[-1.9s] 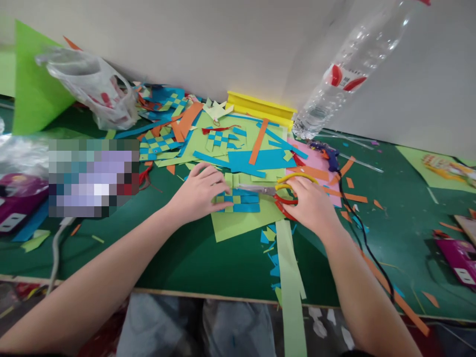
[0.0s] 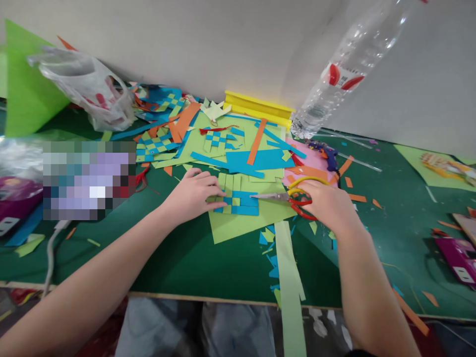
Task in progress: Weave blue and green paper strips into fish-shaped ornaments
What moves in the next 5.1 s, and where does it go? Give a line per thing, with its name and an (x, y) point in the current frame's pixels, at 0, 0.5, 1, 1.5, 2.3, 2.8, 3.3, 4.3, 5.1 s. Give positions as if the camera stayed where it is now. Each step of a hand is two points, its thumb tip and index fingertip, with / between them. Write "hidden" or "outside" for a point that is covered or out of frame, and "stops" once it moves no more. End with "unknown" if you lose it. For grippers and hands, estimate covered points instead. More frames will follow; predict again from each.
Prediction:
scissors with red and yellow handles: (288, 196) (276, 194) (292, 190) (288, 179) (282, 187) stops
blue and green woven paper piece: (237, 196) (236, 197) (236, 196) (236, 197) (230, 197) (226, 202) (222, 210) stops
light green paper sheet: (251, 208) (251, 208) (251, 208) (251, 208) (240, 206) stops
left hand: (226, 202)/(222, 197) (225, 203)/(223, 196) (225, 201)/(224, 197) (230, 209)/(231, 196) (225, 204)/(220, 184) (217, 208)/(216, 188) (221, 203)/(220, 193) (227, 204)/(234, 189) (230, 208)/(233, 193)
right hand: (307, 200)/(295, 188) (296, 198)/(288, 189) (311, 194)/(302, 184) (296, 191)/(300, 178) (294, 198)/(291, 185) (296, 198)/(294, 183) (296, 198)/(301, 183) (239, 224)/(235, 201) (321, 164)/(330, 148)

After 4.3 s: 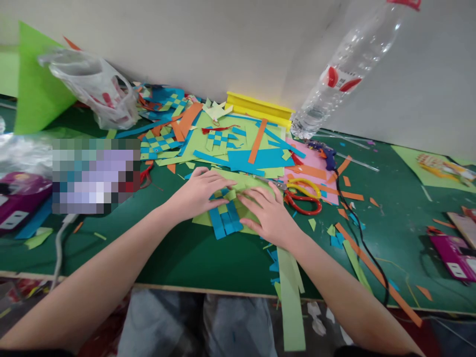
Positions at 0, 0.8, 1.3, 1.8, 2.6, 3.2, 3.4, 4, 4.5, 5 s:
dark blue hot glue gun: (325, 154) (325, 154) (322, 149) (309, 154) (270, 169) (258, 176) (259, 176) (257, 177) (260, 176) (267, 174)
left hand: (228, 200)/(235, 186) (232, 204)/(234, 190) (221, 195)/(223, 199) (211, 185)/(218, 192) (214, 189)/(219, 194) stops
right hand: (240, 220)/(237, 198) (320, 162)/(328, 148) (317, 152)/(338, 155) unknown

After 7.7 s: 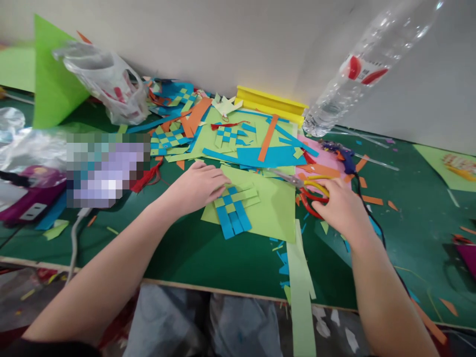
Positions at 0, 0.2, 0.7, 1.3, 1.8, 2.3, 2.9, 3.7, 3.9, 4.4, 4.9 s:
scissors with red and yellow handles: (300, 183) (313, 180) (302, 183) (347, 167) (280, 204) (276, 205) (286, 203) (286, 204) (289, 200) (282, 207) (295, 199)
long blue paper strip: (238, 161) (238, 161) (240, 168) (239, 169) (247, 168) stops
left hand: (225, 187)/(228, 186) (228, 190)/(229, 189) (224, 180)/(236, 172) (224, 177)/(230, 163) (227, 177)/(228, 154) (230, 193)/(227, 188) (231, 202)/(226, 204) stops
right hand: (317, 200)/(313, 183) (318, 195)/(322, 184) (308, 198)/(311, 185) (338, 186)/(350, 178) (288, 209)/(291, 202) (291, 211)/(291, 204) (300, 211)/(299, 202) (300, 209)/(300, 202) (307, 208)/(302, 201) (291, 211)/(296, 205) (314, 208)/(308, 197)

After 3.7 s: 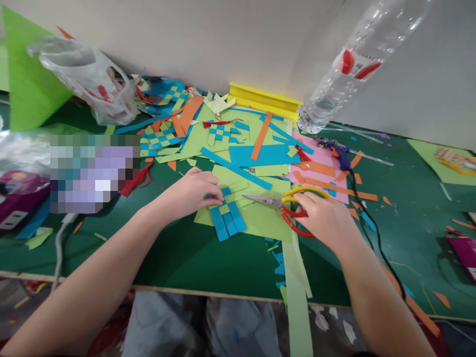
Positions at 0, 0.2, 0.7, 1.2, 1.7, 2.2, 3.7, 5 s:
scissors with red and yellow handles: (280, 203) (284, 200) (276, 207) (290, 198) (283, 200) (301, 180) stops
blue and green woven paper piece: (226, 209) (226, 210) (226, 210) (226, 209) (226, 209) (225, 208) (230, 197) (226, 213)
left hand: (224, 203)/(219, 206) (224, 203)/(219, 206) (225, 203)/(219, 206) (225, 202)/(219, 206) (225, 203)/(218, 206) (226, 191)/(223, 188) (227, 183)/(223, 184) (233, 188)/(225, 191)
right hand: (295, 208)/(296, 201) (302, 206)/(297, 199) (286, 211)/(292, 203) (310, 207)/(303, 196) (297, 207)/(296, 198) (305, 193)/(313, 181) (250, 182)/(252, 189) (236, 200)/(245, 205)

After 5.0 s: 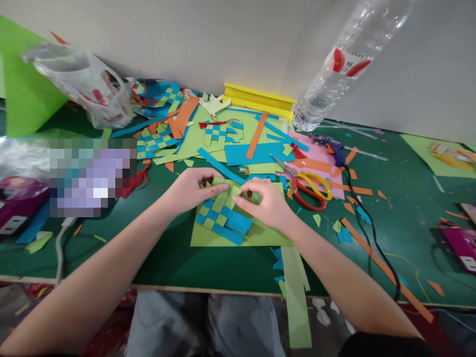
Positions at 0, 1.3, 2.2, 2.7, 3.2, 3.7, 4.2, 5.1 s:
blue and green woven paper piece: (224, 211) (225, 199) (230, 193) (232, 194) stops
long blue paper strip: (229, 174) (229, 174) (229, 174) (229, 174) (227, 171) (238, 158) (266, 128) (264, 135)
left hand: (230, 187)/(222, 190) (221, 176)/(217, 177) (221, 174)/(220, 170) (224, 183)/(215, 185) (225, 184)/(218, 184) (224, 183)/(217, 182) (223, 182)/(216, 182) (225, 185)/(219, 184)
right hand: (233, 198)/(242, 203) (241, 203)/(243, 201) (248, 195)/(249, 196) (249, 195)/(249, 195) (256, 182)/(256, 180) (260, 180)/(263, 177) (286, 137)/(287, 139) (252, 194)/(251, 194)

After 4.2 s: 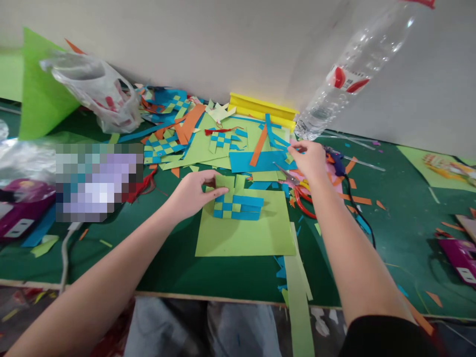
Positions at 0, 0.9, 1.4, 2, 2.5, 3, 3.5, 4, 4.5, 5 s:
blue and green woven paper piece: (237, 200) (240, 202) (244, 194) (244, 193) (247, 201) stops
left hand: (229, 190)/(222, 189) (231, 192)/(224, 191) (235, 196)/(222, 198) (232, 193)/(226, 183) (237, 202)/(240, 202) (241, 208)/(247, 206) (241, 208)/(247, 208) (243, 210)/(246, 207) (245, 208)/(249, 203) (243, 209)/(245, 208)
right hand: (289, 147)/(290, 149) (257, 202)/(256, 202) (264, 197)/(263, 197) (260, 203)/(263, 190) (264, 201)/(265, 191) (263, 200)/(273, 195) (262, 204)/(271, 204) (257, 205)/(265, 204) (259, 207)/(259, 202) (258, 205)/(259, 198)

